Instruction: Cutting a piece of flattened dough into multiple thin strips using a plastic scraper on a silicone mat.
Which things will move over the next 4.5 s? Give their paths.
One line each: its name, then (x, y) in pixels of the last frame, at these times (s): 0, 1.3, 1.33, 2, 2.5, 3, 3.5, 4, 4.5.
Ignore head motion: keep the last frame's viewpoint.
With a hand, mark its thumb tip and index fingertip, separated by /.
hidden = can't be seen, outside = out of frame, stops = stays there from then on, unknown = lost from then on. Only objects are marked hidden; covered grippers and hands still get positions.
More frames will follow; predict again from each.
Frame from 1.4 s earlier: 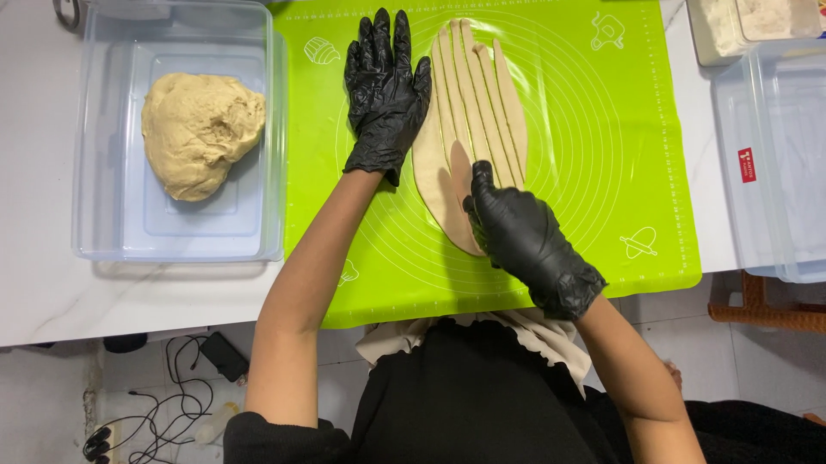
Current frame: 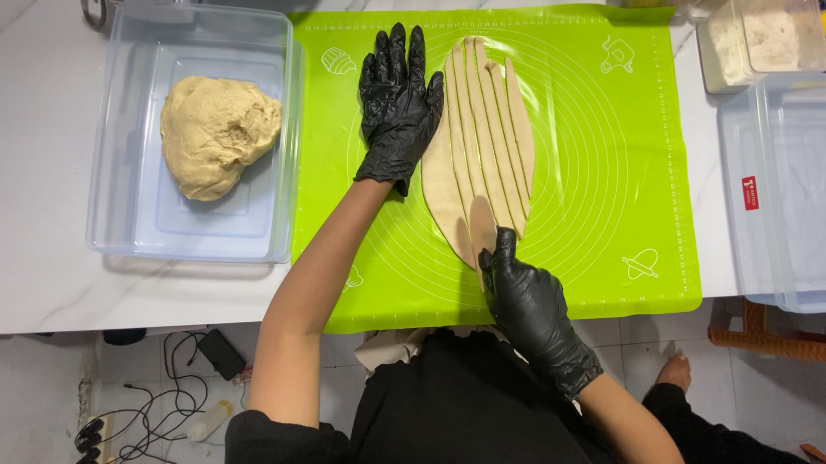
pink plastic dough scraper: (483, 237) (487, 100) (481, 96) (463, 68) (445, 64) (435, 51) (434, 47) (438, 51) (439, 75)
left hand: (437, 74)/(417, 30) (424, 97)/(411, 53) (424, 98)/(410, 54) (433, 95)/(407, 49) (434, 94)/(407, 46) (414, 87)/(399, 49) (429, 92)/(406, 49) stops
right hand: (488, 269)/(501, 231) (482, 114)/(505, 67) (477, 111)/(500, 65) (444, 72)/(480, 45) (430, 58)/(465, 34) (427, 30)/(452, 4) (427, 40)/(444, 15) (438, 64)/(444, 47) (447, 103)/(448, 65)

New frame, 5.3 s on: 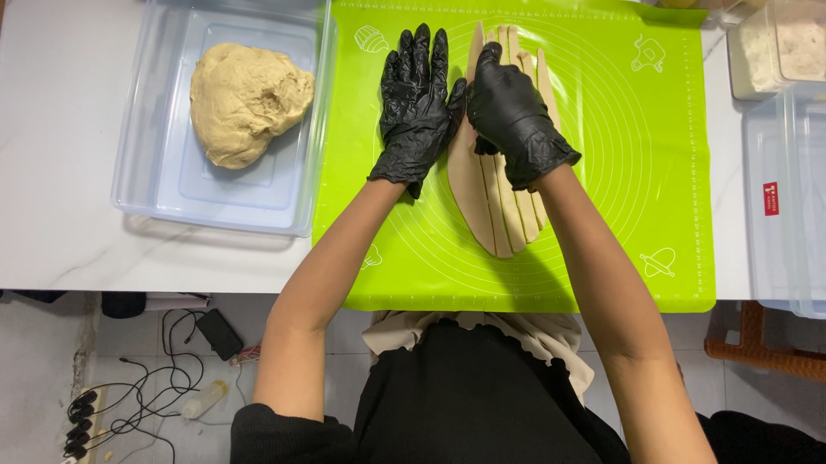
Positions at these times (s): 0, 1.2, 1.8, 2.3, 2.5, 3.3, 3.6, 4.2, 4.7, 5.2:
pink plastic dough scraper: (475, 70) (478, 141) (477, 136) (478, 149) (477, 144) (482, 189) (490, 180) (485, 174) (488, 201) (490, 195)
right hand: (478, 82)/(493, 45) (487, 151)/(482, 149) (481, 171)/(493, 117) (486, 183)/(491, 133) (481, 177)/(489, 136) (493, 228)/(495, 174) (491, 212)/(514, 165) (490, 218)/(505, 162) (497, 235)/(512, 189) (509, 198)/(507, 232)

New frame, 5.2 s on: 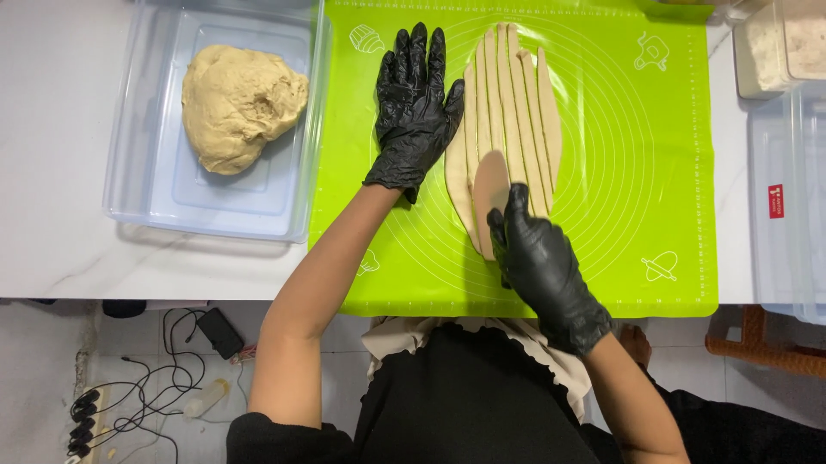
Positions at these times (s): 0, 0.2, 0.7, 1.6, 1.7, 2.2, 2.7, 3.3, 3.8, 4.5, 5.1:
pink plastic dough scraper: (489, 198) (494, 211) (487, 141) (481, 130) (479, 138) (482, 106) (479, 74) (480, 115) (481, 166) (482, 160) (481, 141)
left hand: (459, 79)/(439, 32) (459, 80)/(440, 33) (468, 117)/(436, 40) (465, 121)/(436, 44) (463, 122)/(436, 43) (465, 121)/(436, 41) (463, 115)/(436, 43) (461, 115)/(435, 43) (461, 116)/(435, 44) (468, 119)/(435, 42) (463, 105)/(433, 39)
right hand: (509, 201)/(507, 236) (505, 249)/(509, 199) (499, 172)/(507, 113) (491, 165)/(491, 112) (491, 178)/(492, 121) (491, 131)/(499, 75) (486, 87)/(505, 31) (498, 91)/(490, 158) (483, 204)/(501, 152) (491, 191)/(504, 140) (489, 173)/(496, 117)

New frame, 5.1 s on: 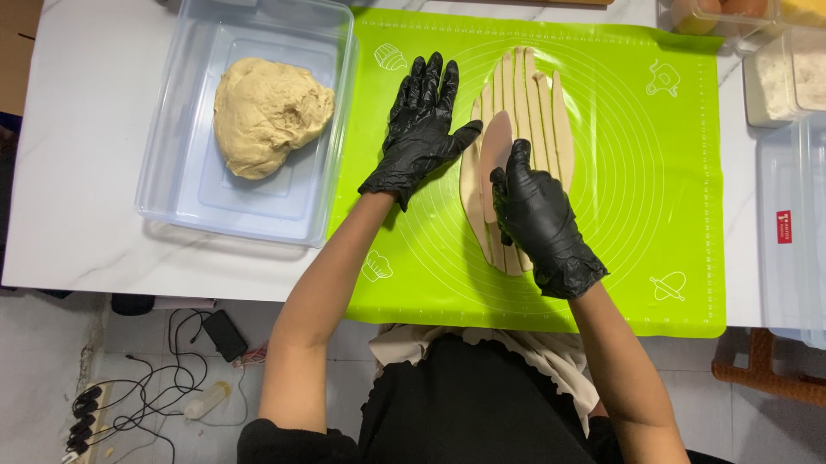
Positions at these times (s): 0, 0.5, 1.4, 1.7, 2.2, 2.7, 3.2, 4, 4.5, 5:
pink plastic dough scraper: (496, 160) (535, 148) (492, 113) (494, 108) (557, 90) (522, 107) (569, 117) (507, 140) (509, 140) (560, 119)
left hand: (478, 124)/(452, 62) (482, 131)/(451, 63) (474, 123)/(451, 64) (475, 122)/(452, 64) (481, 121)/(453, 61) (476, 113)/(455, 60) (474, 104)/(456, 58) (495, 99)/(452, 44) (490, 98)/(463, 41) (490, 87)/(450, 37)
right hand: (502, 190)/(511, 137) (535, 179)/(570, 115) (493, 130)/(511, 85) (496, 124)/(516, 78) (560, 96)/(591, 65) (528, 132)/(552, 67) (566, 142)/(600, 99) (503, 169)/(522, 135) (499, 175)/(518, 149) (553, 141)/(587, 106)

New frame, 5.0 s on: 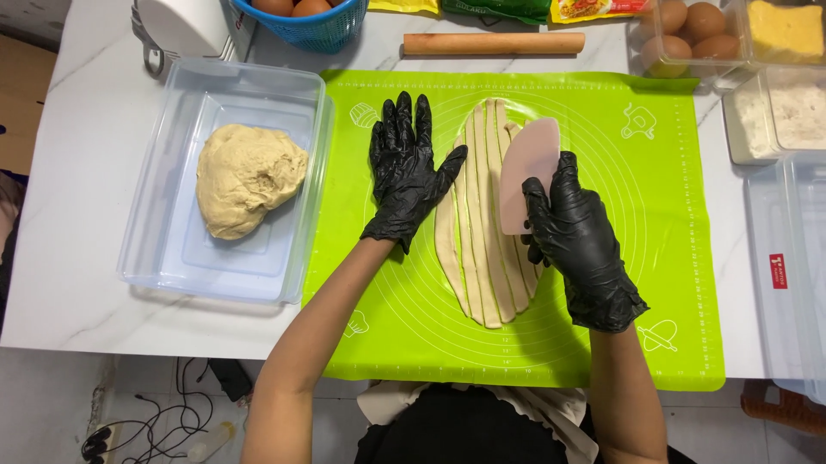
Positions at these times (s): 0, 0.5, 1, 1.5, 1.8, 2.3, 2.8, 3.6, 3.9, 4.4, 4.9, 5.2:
pink plastic dough scraper: (527, 173) (533, 176) (538, 182) (539, 186) (535, 185) (518, 193) (493, 205) (524, 206) (528, 207) (532, 209) stops
left hand: (460, 140)/(417, 96) (455, 139)/(419, 91) (450, 142)/(422, 96) (447, 147)/(426, 100) (447, 144)/(427, 98) (457, 155)/(423, 101) (459, 193)/(420, 122) (456, 263)/(417, 175) (465, 266)/(419, 173) (463, 295)/(430, 198) (456, 265)/(413, 184) (460, 273)/(420, 192)
right hand: (520, 195)/(553, 159) (534, 190)/(547, 160) (536, 201)/(551, 166) (533, 209)/(551, 173) (532, 209)/(549, 171) (513, 219)/(533, 177) (489, 242)/(501, 204) (519, 237)/(532, 202) (520, 238)/(535, 201) (526, 237)/(545, 197) stops

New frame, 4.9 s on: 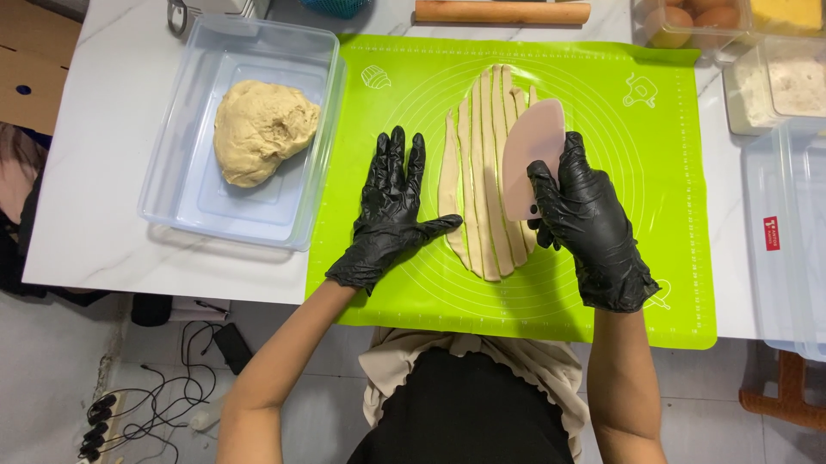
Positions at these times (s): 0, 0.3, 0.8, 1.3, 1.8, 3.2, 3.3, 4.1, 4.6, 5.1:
pink plastic dough scraper: (530, 156) (533, 157) (539, 154) (536, 154) (497, 165) (463, 197) (461, 198) (463, 192) (460, 195) (458, 157)
left hand: (460, 218)/(421, 136) (463, 227)/(427, 145) (473, 263)/(446, 162) (473, 279)/(452, 178) (444, 214)/(430, 152) (445, 202)/(443, 154) (445, 201)/(443, 154) (446, 204)/(444, 154) (446, 201)/(437, 153) (447, 200)/(437, 152)
right hand: (524, 177)/(548, 141) (528, 177)/(546, 142) (532, 177)/(565, 135) (530, 173)/(558, 138) (492, 188)/(516, 146) (465, 227)/(485, 192) (463, 229)/(481, 192) (465, 229)/(485, 182) (461, 228)/(480, 182) (448, 189)/(467, 153)

